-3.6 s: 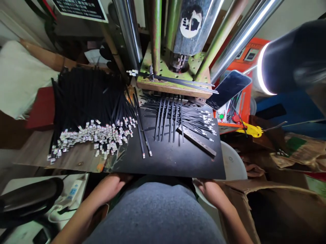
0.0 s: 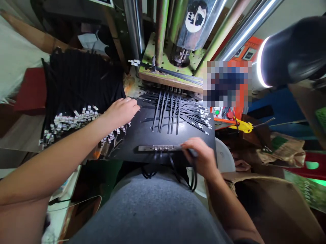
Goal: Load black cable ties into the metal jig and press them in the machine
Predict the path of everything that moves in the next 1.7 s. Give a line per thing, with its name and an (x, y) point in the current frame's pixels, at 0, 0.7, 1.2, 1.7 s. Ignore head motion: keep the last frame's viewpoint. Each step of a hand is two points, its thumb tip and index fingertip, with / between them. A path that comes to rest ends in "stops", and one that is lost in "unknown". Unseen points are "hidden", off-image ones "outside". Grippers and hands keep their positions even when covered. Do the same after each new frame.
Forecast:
left hand: (134, 109)/(138, 109) (133, 109)/(137, 109) (113, 160)/(127, 154) (137, 149)/(142, 148)
right hand: (192, 151)/(187, 152) (175, 154)/(170, 155) (179, 152)/(173, 151) (179, 150)/(174, 145)

